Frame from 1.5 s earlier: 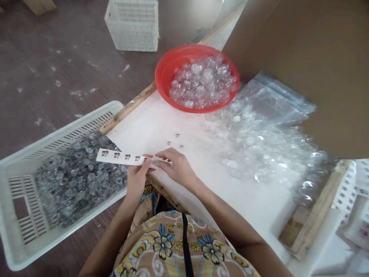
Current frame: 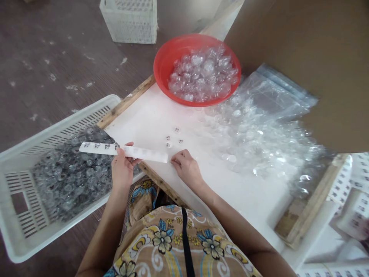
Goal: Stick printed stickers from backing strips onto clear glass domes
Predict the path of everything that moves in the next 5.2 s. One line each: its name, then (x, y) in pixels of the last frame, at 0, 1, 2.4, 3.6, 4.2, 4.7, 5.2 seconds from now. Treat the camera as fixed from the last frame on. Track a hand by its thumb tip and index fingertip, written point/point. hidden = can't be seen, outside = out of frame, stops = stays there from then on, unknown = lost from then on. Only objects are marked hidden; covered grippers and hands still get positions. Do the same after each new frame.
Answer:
white sticker backing strips: (124, 152) (156, 156) (169, 161) (166, 161) (173, 158) (179, 173) (174, 169)
left hand: (120, 147)/(131, 145) (156, 156)/(159, 154) (163, 156)/(166, 153) (159, 156)/(162, 153) (171, 158)/(172, 162) (178, 168)/(176, 168) (171, 164)/(170, 164)
right hand: (173, 161)/(171, 161) (171, 167)/(170, 161) (213, 152)/(213, 154) (196, 160)/(195, 155) (180, 156)/(177, 152) (196, 154)/(195, 156) (194, 158)/(194, 159)

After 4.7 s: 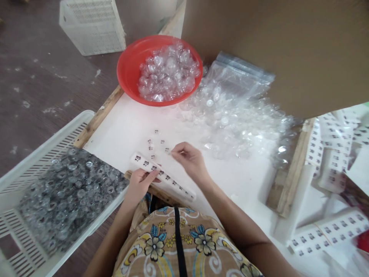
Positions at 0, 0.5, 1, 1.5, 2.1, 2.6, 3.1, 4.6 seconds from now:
clear glass dome with sticker: hidden hidden (173, 155) (164, 158) stops
left hand: (160, 171)/(160, 171) (153, 169)/(154, 168) (152, 169)/(153, 168) (156, 168)/(157, 166) (164, 170)/(165, 174) (156, 168)/(157, 166) (157, 169)/(158, 168) (163, 171)/(164, 173)
right hand: (173, 154)/(173, 155) (178, 157)/(178, 158) (175, 155)/(172, 150) (189, 158)/(186, 153) (153, 161)/(150, 161) (189, 156)/(190, 158) (185, 158)/(182, 157) (167, 154)/(165, 150)

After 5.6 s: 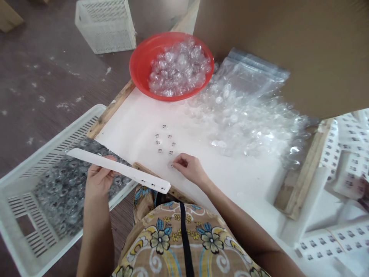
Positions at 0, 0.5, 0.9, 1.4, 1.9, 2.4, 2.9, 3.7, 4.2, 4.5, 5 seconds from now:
white sticker backing strips: (118, 168) (130, 169) (133, 167) (129, 166) (145, 160) (164, 162) stops
left hand: (109, 167)/(110, 160) (122, 165)/(124, 160) (124, 164)/(126, 159) (120, 163)/(120, 158) (136, 153)/(135, 151) (154, 151)/(153, 151) (157, 152)/(156, 151) stops
right hand: (174, 164)/(175, 165) (172, 165)/(171, 166) (180, 162)/(182, 149) (129, 147)/(134, 125) (185, 130)/(182, 124) (186, 126)/(182, 127) (187, 138)/(184, 134) (181, 145)/(171, 141) (190, 145)/(188, 136) (195, 144)/(192, 139) (192, 149)/(193, 140)

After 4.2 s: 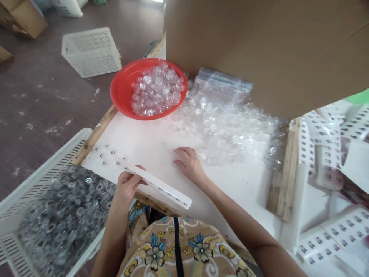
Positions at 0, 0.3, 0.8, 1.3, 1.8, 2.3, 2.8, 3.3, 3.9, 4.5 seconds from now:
right hand: (178, 159)/(175, 151) (184, 158)/(180, 152) (181, 163)/(180, 154) (183, 153)/(178, 147) (177, 153)/(173, 152) (181, 164)/(178, 158) (176, 155)/(172, 154) (164, 155)/(161, 150) (176, 143)/(172, 136) (180, 145)/(178, 141)

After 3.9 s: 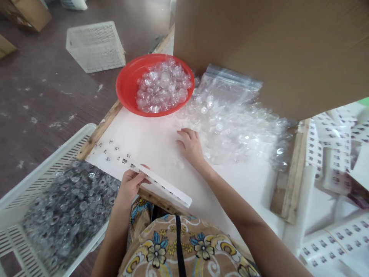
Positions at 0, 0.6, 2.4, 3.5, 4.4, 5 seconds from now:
white sticker backing strips: (156, 180) (156, 178) (135, 179) (124, 168) (113, 172) (109, 174)
small printed sticker: hidden hidden hidden (168, 164) (170, 153) (162, 148)
small printed sticker: hidden hidden hidden (159, 164) (148, 163) (142, 166)
small printed sticker: hidden hidden hidden (151, 165) (141, 164) (135, 167)
right hand: (179, 141)/(175, 134) (184, 144)/(182, 140) (161, 169)/(161, 171) (168, 164)/(168, 161) (171, 152)/(172, 154) (166, 146)/(165, 146)

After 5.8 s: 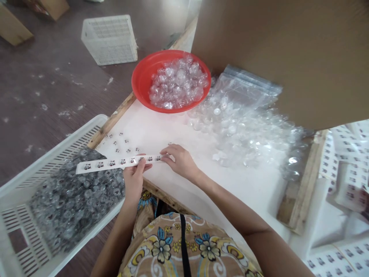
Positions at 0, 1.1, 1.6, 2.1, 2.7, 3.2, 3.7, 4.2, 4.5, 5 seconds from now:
white sticker backing strips: (122, 162) (126, 162) (126, 161) (129, 161) (130, 161) (114, 163) (117, 163) (128, 161) (133, 162) (132, 161)
small printed sticker: (159, 158) (182, 140) (177, 139) stops
small printed sticker: (150, 158) (151, 160) (151, 159) hidden hidden (176, 150) (169, 151) stops
small printed sticker: hidden hidden hidden hidden hidden hidden hidden (149, 161) (151, 163) (185, 147)
left hand: (145, 159)/(144, 155) (146, 161)/(145, 158) (146, 159)/(146, 157) (148, 159)/(152, 156) (151, 159)/(154, 155) (133, 159)/(136, 157) (134, 161)/(138, 158) (146, 161)/(147, 153) (140, 162)/(151, 158) (137, 159)/(147, 159)
right hand: (162, 158)/(160, 156) (185, 140)/(185, 140) (182, 137)/(176, 134) (158, 159)/(157, 159) (161, 157)/(160, 161) (179, 148)/(180, 149) (171, 151)/(169, 152) (158, 157)/(155, 156) (158, 158)/(157, 162) (188, 148)/(187, 149)

